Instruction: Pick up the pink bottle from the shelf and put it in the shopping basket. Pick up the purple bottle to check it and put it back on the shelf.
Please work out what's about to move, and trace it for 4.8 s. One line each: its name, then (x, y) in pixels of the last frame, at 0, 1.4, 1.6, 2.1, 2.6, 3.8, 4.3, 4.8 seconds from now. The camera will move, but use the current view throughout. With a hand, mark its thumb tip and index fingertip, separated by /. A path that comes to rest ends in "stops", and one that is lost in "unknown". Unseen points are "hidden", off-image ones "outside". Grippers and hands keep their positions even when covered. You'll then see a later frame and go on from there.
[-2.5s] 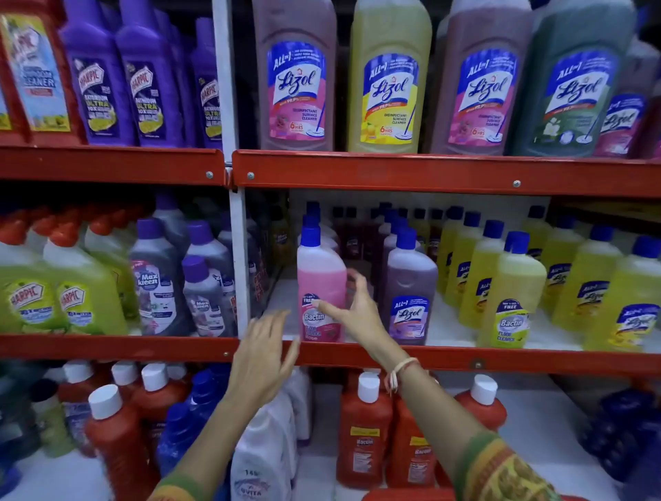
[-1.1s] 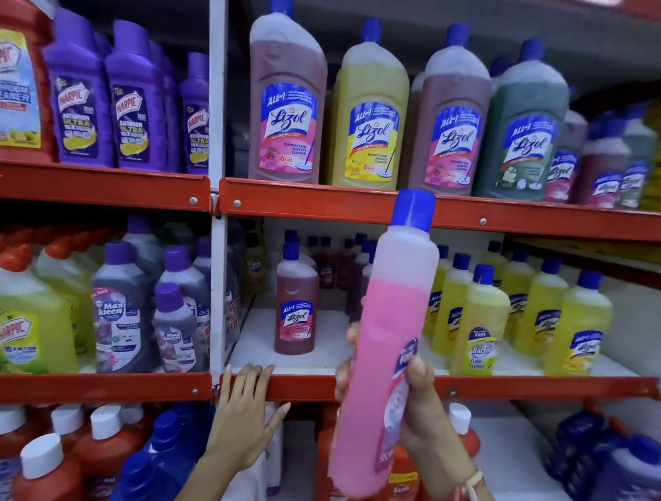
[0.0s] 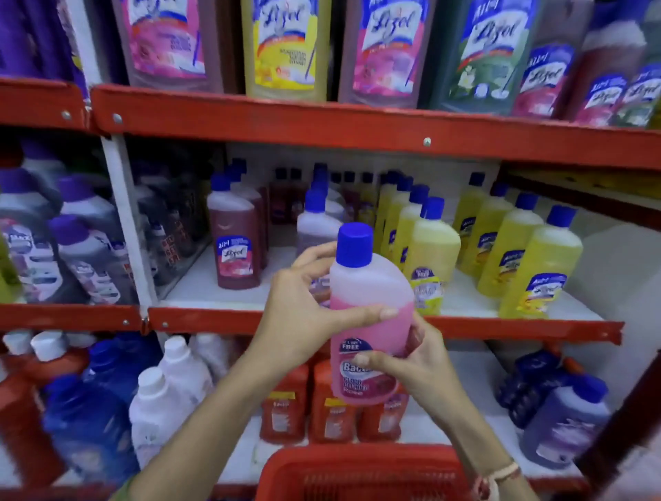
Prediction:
pink Bactin floor cleaner bottle: (369, 322) outside outside outside hidden hidden hidden hidden
purple Lizol bottle: (316, 236) (316, 236) (316, 236) (316, 236) (322, 257) (402, 250) (383, 284) (346, 237)
left hand: (390, 315)/(375, 265) outside outside (312, 394)/(308, 370) (279, 315)/(277, 310) (279, 319)/(280, 306) stops
right hand: (352, 368)/(365, 310) outside outside (355, 373)/(355, 357) (308, 282)/(328, 254) (380, 288)/(399, 238) (401, 297)/(346, 278) (334, 261)/(342, 233)

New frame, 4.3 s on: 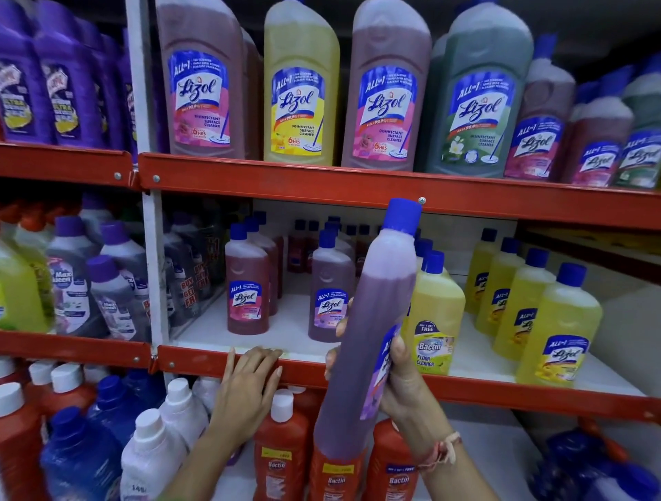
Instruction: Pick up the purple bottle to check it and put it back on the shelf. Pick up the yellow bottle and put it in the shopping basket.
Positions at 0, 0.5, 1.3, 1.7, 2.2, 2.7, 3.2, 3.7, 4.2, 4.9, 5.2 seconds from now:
purple Lizol bottle: (369, 333) (345, 286) (331, 307) (329, 307) (322, 307) stops
yellow Bactin floor cleaner bottle: (434, 317) (434, 317) (434, 317) (434, 317) (434, 317) (431, 313) (458, 274) (483, 304) (473, 344) (454, 379) (451, 457)
left hand: (278, 365)/(281, 355) (278, 367)/(283, 351) (278, 369)/(283, 350) (285, 373)/(282, 347) (372, 376)/(375, 355) (395, 387)/(392, 358) (396, 391)/(391, 359) (400, 394)/(389, 359) (399, 396)/(387, 367) (489, 364)/(469, 327) (482, 464)/(463, 412)
right hand: (382, 345)/(336, 325) (329, 308)/(341, 282) (318, 321)/(327, 304) (320, 332)/(332, 311) (436, 314)/(445, 302) (415, 336)/(425, 318) (436, 304)/(488, 280) (442, 323)/(489, 287) (482, 358)/(421, 342) (433, 428)/(433, 364) (445, 499)/(437, 434)

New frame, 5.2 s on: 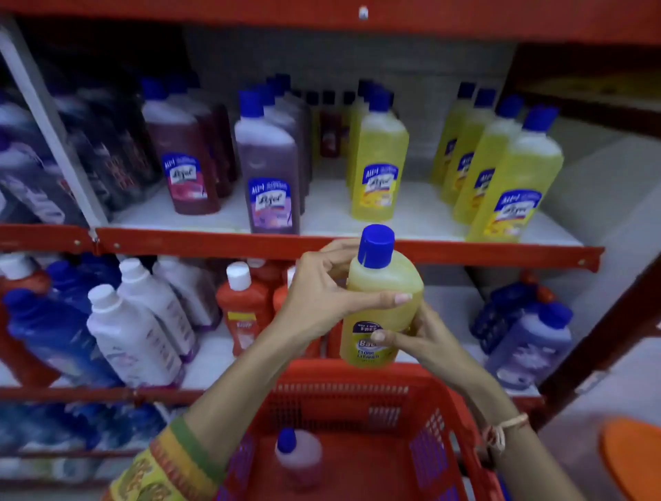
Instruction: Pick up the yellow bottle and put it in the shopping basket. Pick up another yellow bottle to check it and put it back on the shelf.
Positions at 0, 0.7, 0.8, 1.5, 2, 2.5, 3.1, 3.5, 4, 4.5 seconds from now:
yellow Bactin floor cleaner bottle: (379, 302) (374, 468) (372, 478) (368, 490) hidden hidden hidden hidden hidden hidden
yellow Lizol bottle: (518, 181) (518, 181) (518, 181) (518, 181) (518, 181) (518, 181) (504, 166) (502, 148) (499, 164) (518, 169)
left hand: (400, 301)/(390, 261) (386, 495)/(377, 449) outside/(373, 459) outside/(358, 464) (363, 305)/(366, 282) (361, 228)/(351, 216) (359, 246)/(348, 228) stops
right hand: (372, 335)/(374, 287) (379, 499)/(381, 461) outside/(382, 474) outside/(375, 468) (425, 295)/(424, 275) (501, 193)/(552, 172) (470, 171)/(522, 162) (462, 164)/(530, 145) (493, 172)/(468, 150) (505, 178)/(500, 175)

